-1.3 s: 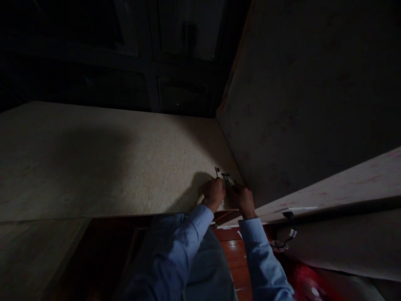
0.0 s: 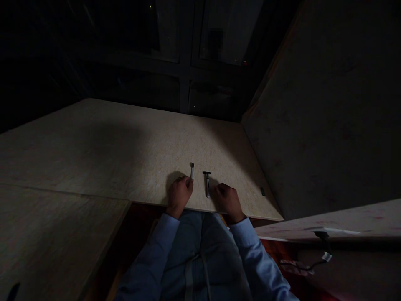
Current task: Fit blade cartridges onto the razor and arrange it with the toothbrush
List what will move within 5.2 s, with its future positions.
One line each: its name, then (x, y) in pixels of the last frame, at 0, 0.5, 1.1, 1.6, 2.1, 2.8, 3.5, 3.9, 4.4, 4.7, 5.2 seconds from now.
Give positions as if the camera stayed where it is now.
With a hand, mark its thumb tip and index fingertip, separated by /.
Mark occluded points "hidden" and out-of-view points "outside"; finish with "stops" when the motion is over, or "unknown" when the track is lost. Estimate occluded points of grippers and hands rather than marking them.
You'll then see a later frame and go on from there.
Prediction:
blade cartridge with teal strip: (263, 191) (263, 191) (263, 191) hidden hidden (224, 181) hidden hidden (223, 184) stops
right hand: (214, 187)/(214, 193) (261, 188)/(256, 180) (222, 187)/(224, 181) (266, 195)/(257, 190) (254, 193)/(247, 190) (223, 186)/(221, 182) (223, 186)/(221, 183) (223, 187)/(220, 185) (225, 186)/(221, 183) (224, 187)/(221, 182) (224, 191)/(220, 186)

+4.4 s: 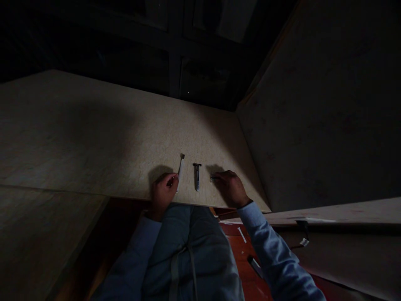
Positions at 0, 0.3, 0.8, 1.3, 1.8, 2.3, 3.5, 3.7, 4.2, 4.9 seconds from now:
clear plastic cartridge case: (213, 178) (213, 178) (213, 178) (213, 181) (212, 184) (210, 185) hidden hidden (213, 187) (213, 186)
blade cartridge with teal strip: (214, 177) (213, 177) (213, 179) (213, 182) (212, 184) (212, 186) hidden hidden (215, 187) (216, 187)
left hand: (176, 177)/(178, 177) (176, 177)/(178, 176) (176, 177)/(178, 176) (176, 177)/(177, 176) (178, 179)/(180, 178) (212, 193)/(209, 174) (210, 192)/(211, 176) (210, 191)/(211, 177) (212, 193)/(213, 187) (212, 192)/(214, 184)
right hand: (216, 179)/(212, 175) (215, 180)/(211, 174) (214, 184)/(210, 178) (214, 186)/(210, 179) (212, 188)/(207, 180) (212, 188)/(206, 182) (211, 190)/(207, 186) (211, 191)/(207, 186) (218, 189)/(215, 184) (217, 194)/(216, 184)

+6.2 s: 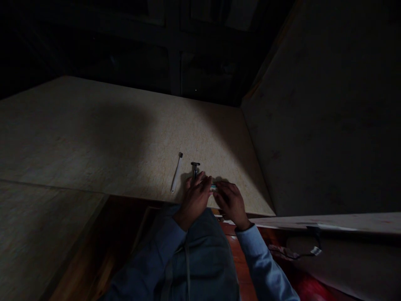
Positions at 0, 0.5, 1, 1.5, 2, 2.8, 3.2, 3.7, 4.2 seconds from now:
clear plastic cartridge case: (213, 186) (213, 185) (213, 186) (195, 178) (167, 170) stops
blade cartridge with teal strip: (213, 187) (213, 186) (213, 187) (195, 179) (167, 171) stops
left hand: (210, 191)/(212, 180) (211, 191)/(212, 186) (211, 191)/(213, 181) (191, 183)/(195, 171) (160, 174)/(167, 164) (165, 174)/(171, 163) (174, 182)/(179, 176) (177, 183)/(182, 179) (158, 168)/(160, 164)
right hand: (216, 194)/(215, 184) (216, 193)/(214, 185) (216, 193)/(216, 184) (223, 191)/(223, 182) (221, 191)/(220, 183) stops

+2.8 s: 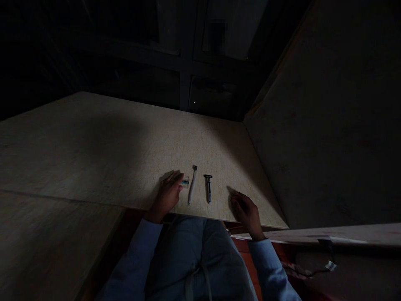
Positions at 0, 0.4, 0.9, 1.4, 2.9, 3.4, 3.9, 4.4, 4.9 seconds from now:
left hand: (179, 186)/(184, 175) (188, 194)/(193, 188) (191, 195)/(196, 191) (174, 180)/(174, 176) (172, 185)/(175, 182) stops

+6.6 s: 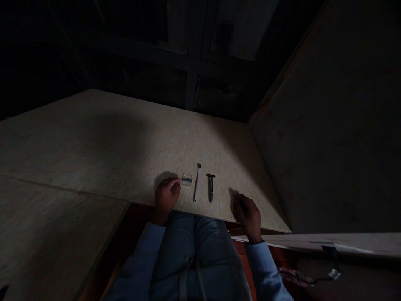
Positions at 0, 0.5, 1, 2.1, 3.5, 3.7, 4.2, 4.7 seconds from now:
silver and black razor handle: (211, 189) (212, 188) (223, 202) (218, 184) (220, 208) (221, 204) (221, 192) (219, 191)
black blade cartridge: (211, 176) (211, 175) (225, 181) (227, 173) (236, 202) (237, 200) (242, 197) (237, 189)
left hand: (177, 184)/(181, 181) (177, 184)/(181, 182) (176, 183)/(179, 180) (228, 184)/(219, 178) (228, 198)/(223, 205) (228, 197)/(222, 203) (227, 196)/(221, 188) (225, 193)/(220, 189)
right hand: (237, 203)/(236, 196) (210, 189)/(214, 190) (224, 200)/(222, 205) (245, 186)/(240, 182) (239, 210)/(231, 194) (242, 208)/(233, 193) (247, 201)/(235, 190) (235, 193)/(236, 186)

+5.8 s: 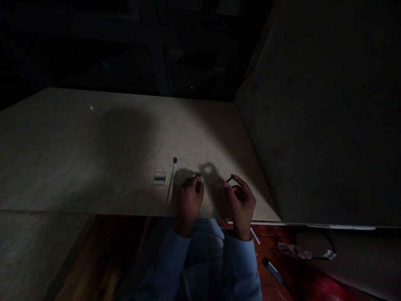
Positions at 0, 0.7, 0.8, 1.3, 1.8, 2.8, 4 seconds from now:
white toothbrush: (172, 179) (172, 179) (172, 179) (172, 179) (172, 179) (173, 183) (175, 207)
silver and black razor handle: (196, 182) (196, 189) (196, 190) (196, 195) stops
black blade cartridge: (229, 180) (224, 182) (224, 183) (220, 187) (215, 189) (216, 191) (202, 205)
left hand: (201, 184)/(201, 178) (197, 187)/(199, 182) (196, 187)/(200, 183) (194, 189)/(198, 186) (193, 190)/(198, 187) (173, 192)/(174, 190) (166, 209)/(179, 218)
right hand: (225, 185)/(231, 177) (220, 187)/(226, 179) (220, 188)/(226, 179) (215, 193)/(222, 183) (208, 196)/(218, 184) (213, 196)/(217, 186) (207, 212)/(197, 197)

